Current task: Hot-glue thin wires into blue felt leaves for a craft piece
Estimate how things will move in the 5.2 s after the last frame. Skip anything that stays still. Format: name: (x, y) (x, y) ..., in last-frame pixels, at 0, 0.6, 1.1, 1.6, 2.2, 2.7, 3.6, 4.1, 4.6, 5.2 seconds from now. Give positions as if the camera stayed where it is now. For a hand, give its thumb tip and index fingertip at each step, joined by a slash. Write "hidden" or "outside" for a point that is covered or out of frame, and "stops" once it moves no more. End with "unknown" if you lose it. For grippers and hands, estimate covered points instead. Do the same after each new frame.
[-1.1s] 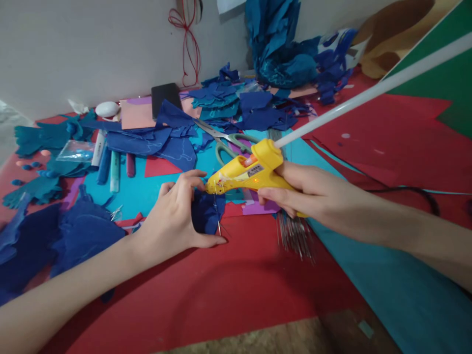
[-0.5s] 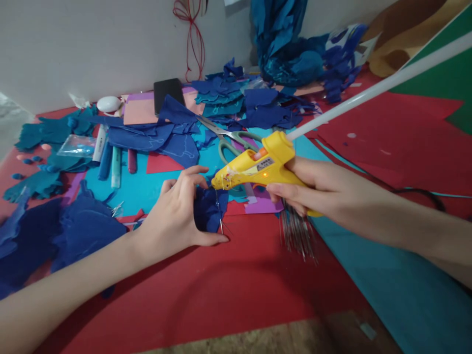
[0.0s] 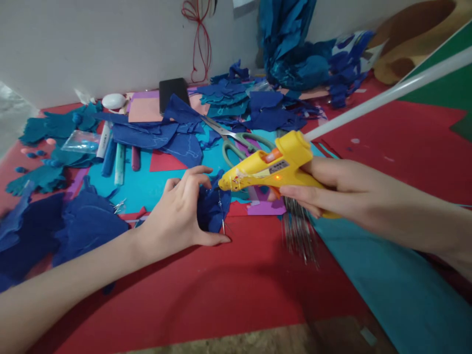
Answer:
yellow hot glue gun: (279, 169) (281, 168) (274, 169) (277, 174) (281, 182) (275, 180) (285, 172) (293, 175) (292, 166) (292, 160)
right hand: (278, 187)/(307, 204) (277, 187)/(311, 203) (274, 188)/(301, 202) (275, 192)/(296, 205) (275, 202)/(306, 215) (271, 200)/(298, 212) (281, 196)/(306, 207) (289, 201)/(305, 200) (290, 190)/(321, 193) (293, 185)/(311, 191)

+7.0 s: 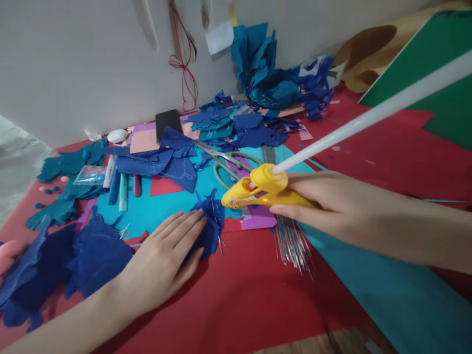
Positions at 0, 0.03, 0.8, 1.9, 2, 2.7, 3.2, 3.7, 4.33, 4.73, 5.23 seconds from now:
yellow hot glue gun: (262, 193) (263, 193) hidden hidden hidden hidden hidden hidden hidden (298, 144) hidden
left hand: (200, 248)/(210, 224) (202, 249)/(212, 222) (229, 279)/(221, 218) (225, 246)/(220, 204) (226, 246)/(221, 205) (225, 251)/(225, 210) (219, 252)/(225, 222) (225, 240)/(223, 205) (198, 217)/(204, 209) (196, 245)/(208, 212) (212, 250)/(217, 207)
right hand: (266, 201)/(252, 199) (266, 201)/(249, 198) (286, 175)/(318, 183) (296, 179)/(330, 189) (295, 178)/(332, 188) (297, 177)/(334, 185) (294, 174)/(327, 185) (291, 173)/(328, 184) (295, 175)/(327, 181) (293, 170)/(298, 173) (343, 120)/(362, 135)

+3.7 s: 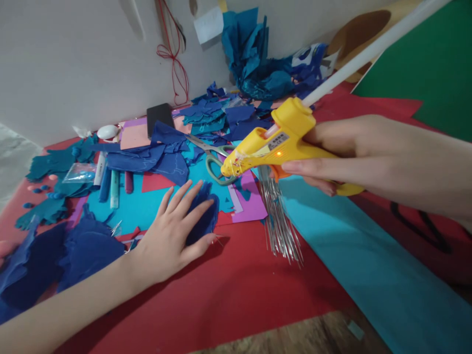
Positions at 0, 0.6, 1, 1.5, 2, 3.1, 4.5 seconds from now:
yellow hot glue gun: (280, 145) (278, 144) (271, 135) hidden (397, 77) (357, 135) (357, 135)
blue felt leaf with wires: (195, 219) (194, 222) (191, 221) (191, 221) (189, 220) (179, 233) (156, 213)
left hand: (214, 235)/(214, 200) (186, 212)/(194, 205) (186, 240)/(198, 207) (203, 244)/(206, 201) (205, 245)/(208, 202) (148, 198)/(158, 207) (157, 204)/(163, 202)
right hand: (274, 165)/(311, 175) (278, 167)/(310, 172) (277, 162)/(283, 165) (323, 109)/(342, 124) (379, 84)/(365, 100) (227, 235)/(225, 239) (180, 200)/(185, 191)

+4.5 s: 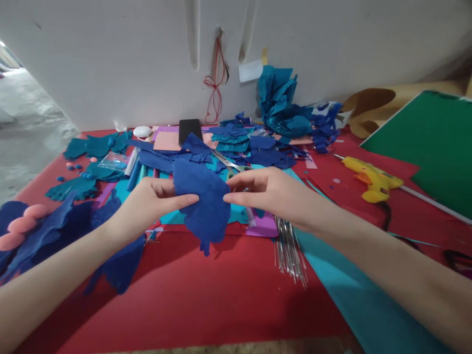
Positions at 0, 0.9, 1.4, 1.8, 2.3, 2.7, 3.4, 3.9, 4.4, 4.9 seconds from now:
blue felt leaf with wires: (204, 203) (201, 219) (202, 192) (205, 189) (212, 180) (212, 181) (217, 238) (206, 242) stops
left hand: (201, 197)/(204, 197) (200, 191)/(203, 195) (211, 210)/(212, 216) (215, 220)/(214, 223) (218, 221)/(216, 220) (217, 218)/(218, 212) (180, 175)/(185, 174) (213, 214)/(218, 206) (216, 221)/(220, 207) (211, 215)/(216, 210)
right hand: (222, 198)/(223, 192) (213, 220)/(218, 213) (212, 204)/(225, 203) (211, 209)/(217, 203) (220, 191)/(230, 195) (217, 198)/(228, 200) (231, 198)/(228, 212) (221, 221)/(218, 232) (219, 224)/(218, 235) (217, 219)/(226, 229)

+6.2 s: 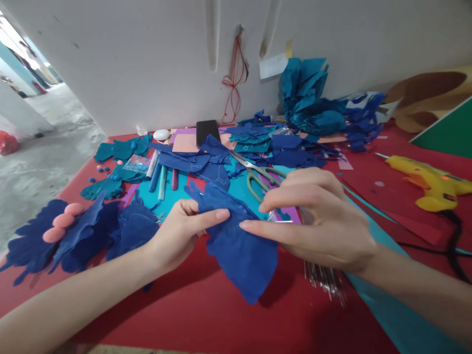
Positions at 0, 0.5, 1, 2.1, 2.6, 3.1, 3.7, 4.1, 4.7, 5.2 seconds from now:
blue felt leaf with wires: (237, 239) (224, 213) (224, 215) (222, 223) (231, 219) (228, 204) (233, 198) (236, 192) (250, 174) (225, 211)
left hand: (234, 213)/(222, 226) (224, 200)/(218, 206) (236, 210)/(234, 206) (240, 218)/(236, 206) (236, 214)/(236, 210) (232, 209)/(231, 212) (233, 211)/(235, 207) (236, 216)/(234, 221) (245, 220)/(251, 237) (222, 193)/(222, 204)
right hand: (249, 215)/(250, 231) (274, 187)/(273, 206) (256, 194)/(273, 215) (249, 198)/(263, 218) (256, 185)/(276, 208) (255, 173)/(262, 193) (243, 199)/(257, 200) (246, 192)/(245, 187) (251, 177)/(251, 174) (254, 211)/(235, 214)

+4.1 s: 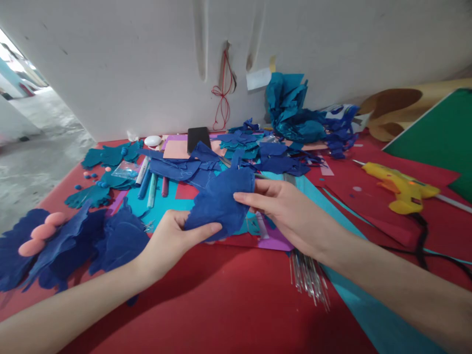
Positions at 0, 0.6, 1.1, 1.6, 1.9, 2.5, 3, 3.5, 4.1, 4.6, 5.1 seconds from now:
blue felt leaf with wires: (222, 202) (236, 183) (211, 221) (205, 217) (207, 206) (210, 201) (210, 203) (211, 207) (213, 199) (216, 195) (218, 190)
left hand: (222, 225)/(221, 229) (230, 229)/(237, 247) (208, 203)/(208, 214) (212, 204)/(210, 213) (210, 202)/(205, 212) (207, 202)/(203, 212) (206, 203)/(201, 211) (212, 208)/(209, 215) (216, 214)/(215, 220) (217, 215)/(212, 224) (221, 228)/(202, 241)
right hand: (230, 202)/(231, 196) (236, 187)/(236, 184) (238, 221)/(220, 224) (234, 193)/(233, 201) (229, 215)/(236, 233) (233, 213)/(245, 225) (234, 209)/(245, 225) (235, 208)/(245, 225) (236, 200)/(245, 218) (241, 191)/(247, 210) (240, 189)/(247, 207)

